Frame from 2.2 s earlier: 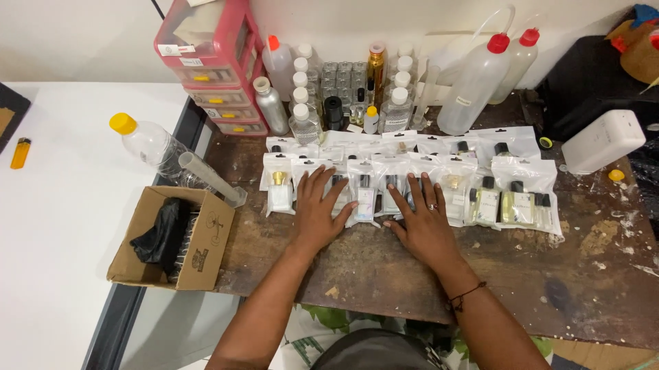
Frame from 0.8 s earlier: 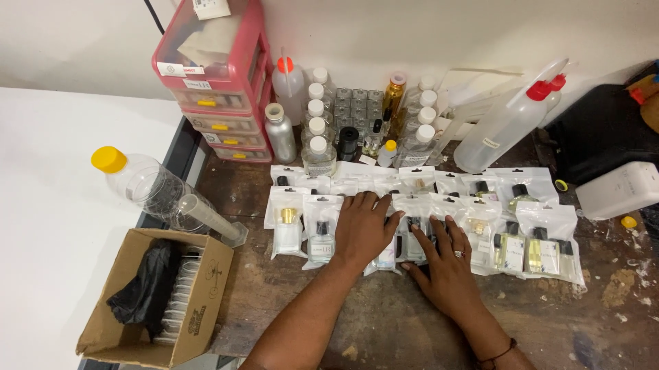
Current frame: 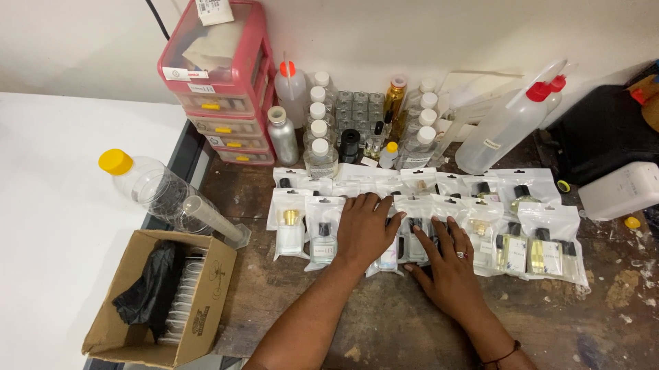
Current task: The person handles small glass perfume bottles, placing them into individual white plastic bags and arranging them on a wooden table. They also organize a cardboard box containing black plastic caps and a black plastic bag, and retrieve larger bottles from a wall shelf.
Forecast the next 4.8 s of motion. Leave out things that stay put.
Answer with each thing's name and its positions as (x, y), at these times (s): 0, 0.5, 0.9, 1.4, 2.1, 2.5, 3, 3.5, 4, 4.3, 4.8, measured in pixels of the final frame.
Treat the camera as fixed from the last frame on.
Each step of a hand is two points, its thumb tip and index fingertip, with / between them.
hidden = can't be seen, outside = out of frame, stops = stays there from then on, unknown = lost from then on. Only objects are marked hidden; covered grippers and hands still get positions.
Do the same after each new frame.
left hand: (401, 213)/(390, 199) (401, 213)/(391, 199) (401, 213)/(391, 199) (403, 211)/(392, 199) (400, 210)/(392, 198) (400, 209)/(393, 199) (398, 209)/(395, 199) (405, 207)/(400, 196) (404, 210)/(402, 208) (406, 216)/(406, 213) (415, 231)/(414, 230)
right hand: (408, 266)/(416, 228) (408, 267)/(417, 228) (408, 267)/(416, 229) (417, 194)/(437, 166) (412, 157)/(433, 129) (411, 165)/(429, 140) (401, 222)/(404, 209) (411, 232)/(411, 229) (422, 221)/(423, 218) (424, 229)/(425, 228) (420, 241)/(420, 245)

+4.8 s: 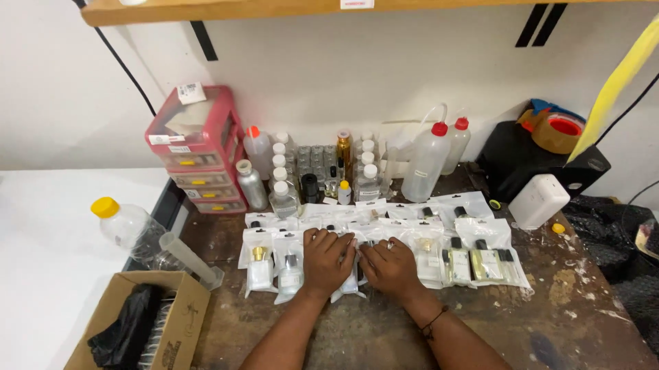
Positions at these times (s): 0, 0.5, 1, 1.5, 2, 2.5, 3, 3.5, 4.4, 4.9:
clear Pink Chiffon perfume bottle with white cap: hidden outside outside outside outside outside outside outside (339, 114) (369, 196)
left hand: (354, 239)/(353, 238) (357, 236)/(355, 236) (357, 234)/(355, 238) (357, 236)/(355, 240) (353, 187)/(353, 183) (264, 45)/(248, 7) (262, 47)/(243, 3) (265, 55)/(246, 9) (328, 185)/(281, 119) (352, 250)/(331, 171)
right hand: (360, 248)/(361, 252) (364, 250)/(359, 242) (365, 250)/(361, 238) (364, 251)/(361, 237) (359, 205)/(358, 188) (321, 18)/outside outside outside (344, 122)/(362, 57) (393, 196)/(392, 157)

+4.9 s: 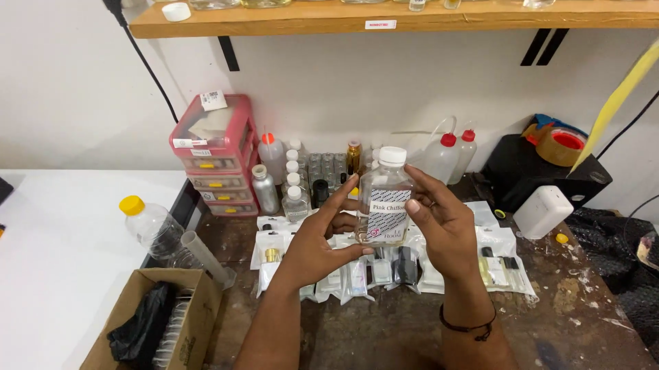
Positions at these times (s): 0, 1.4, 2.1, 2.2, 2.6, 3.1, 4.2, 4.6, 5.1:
clear Pink Chiffon perfume bottle with white cap: (387, 200) (283, 295) stops
clear Omnia Crystal perfume bottle with white cap: (267, 3) (267, 3) (267, 3) (267, 3) (267, 3) (267, 3) outside (341, 186) (337, 245)
left hand: (371, 251)/(352, 177) (278, 314)/(272, 279) (274, 313)/(264, 272) (273, 302)/(263, 264) (284, 219)/(280, 192) outside outside (323, 183)/(319, 152) (323, 255)/(329, 214)
right hand: (412, 200)/(410, 164) (300, 304)/(292, 276) (302, 294)/(295, 268) (307, 284)/(301, 258) (334, 207)/(329, 179) outside outside (360, 184)/(361, 147) (352, 257)/(351, 220)

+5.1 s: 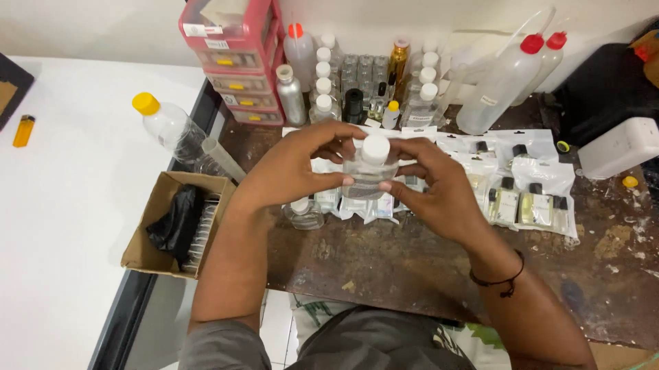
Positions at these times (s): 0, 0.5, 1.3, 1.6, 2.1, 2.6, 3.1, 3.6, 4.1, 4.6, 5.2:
clear Omnia Crystal perfume bottle with white cap: (369, 170) (343, 213) (353, 219) stops
left hand: (351, 180)/(362, 133) (322, 223)/(341, 195) (331, 227)/(350, 185) (382, 203)/(365, 202) (463, 220)/(461, 208) (515, 225)/(504, 212) (496, 211)/(492, 206) (517, 212)/(498, 202) (509, 205)/(505, 188) (525, 227)/(552, 145) (535, 228)/(563, 149)
right hand: (383, 185)/(388, 142) (358, 227)/(351, 201) (372, 224)/(366, 192) (419, 204)/(422, 199) (467, 235)/(471, 218) (511, 238)/(508, 225) (521, 229)/(504, 215) (502, 224)/(493, 209) (484, 217)/(486, 200) (515, 226)/(544, 140) (516, 219)/(536, 140)

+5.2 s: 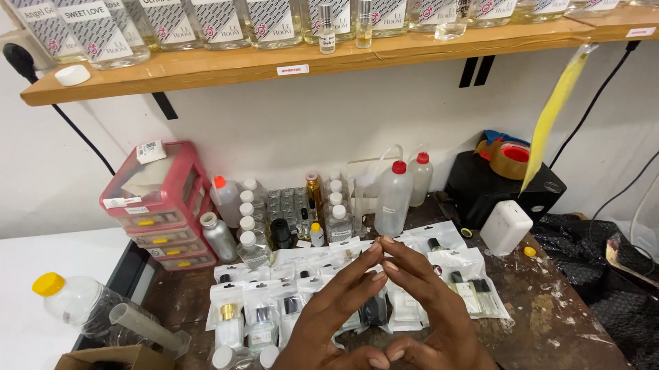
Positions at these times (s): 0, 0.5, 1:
left hand: (384, 357)/(389, 276) (389, 345)/(387, 268) outside
right hand: (388, 343)/(384, 266) (389, 333)/(383, 255) (405, 17)/outside

